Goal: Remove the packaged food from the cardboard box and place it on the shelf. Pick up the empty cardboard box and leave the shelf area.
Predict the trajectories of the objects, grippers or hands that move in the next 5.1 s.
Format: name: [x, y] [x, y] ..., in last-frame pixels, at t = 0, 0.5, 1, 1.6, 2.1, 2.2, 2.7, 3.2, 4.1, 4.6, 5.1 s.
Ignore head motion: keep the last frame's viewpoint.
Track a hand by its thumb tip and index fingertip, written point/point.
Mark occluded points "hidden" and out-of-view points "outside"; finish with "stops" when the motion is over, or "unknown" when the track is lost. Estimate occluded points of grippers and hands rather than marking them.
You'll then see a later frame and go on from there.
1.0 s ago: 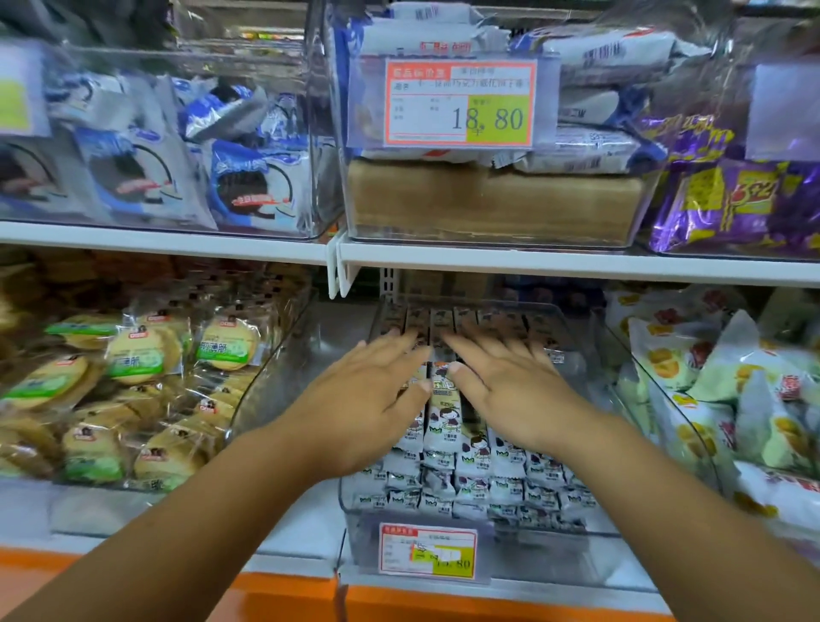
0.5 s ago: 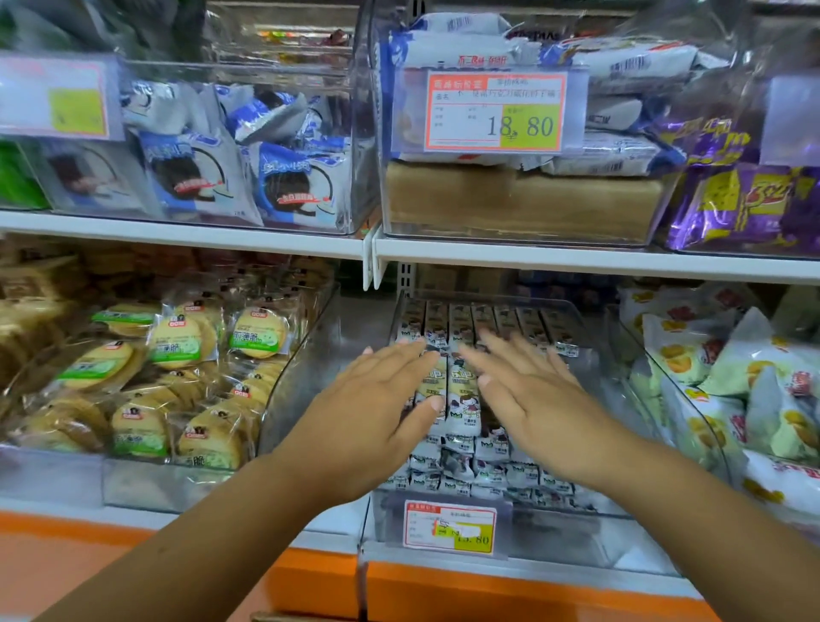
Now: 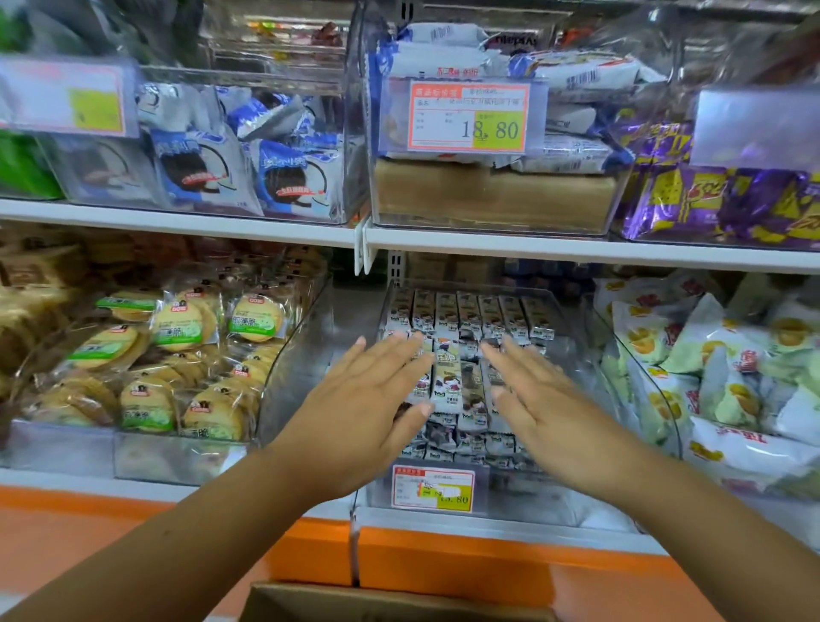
open brown cardboard box: [400, 608] [400, 608] [400, 608] [400, 608] [400, 608] [400, 608] [400, 608] [400, 608] outside hidden hidden
left hand: [430, 402]/[436, 343] [448, 418]/[458, 367] [447, 421]/[458, 366] [444, 426]/[451, 368] [421, 529]/[421, 449] [429, 600]/[429, 501] outside outside outside unknown
right hand: [492, 387]/[479, 337] [492, 424]/[486, 372] [486, 425]/[481, 378] [480, 403]/[485, 362] [552, 464]/[545, 401] [588, 523]/[577, 443] outside outside outside outside/[96, 607] outside

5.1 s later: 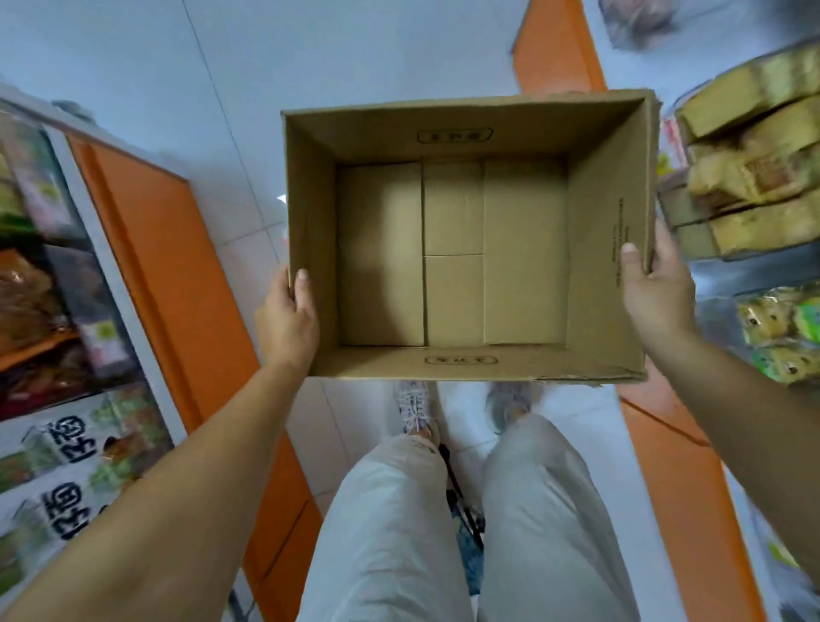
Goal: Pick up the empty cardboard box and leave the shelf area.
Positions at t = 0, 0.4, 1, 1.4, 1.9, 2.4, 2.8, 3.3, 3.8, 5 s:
open brown cardboard box: [461, 244] [406, 136] [333, 34] outside outside outside outside outside outside outside
left hand: [299, 275]/[307, 276] [196, 118]/[206, 123] outside outside outside outside outside outside outside outside
right hand: [628, 244]/[647, 214] outside outside outside outside outside outside outside outside outside

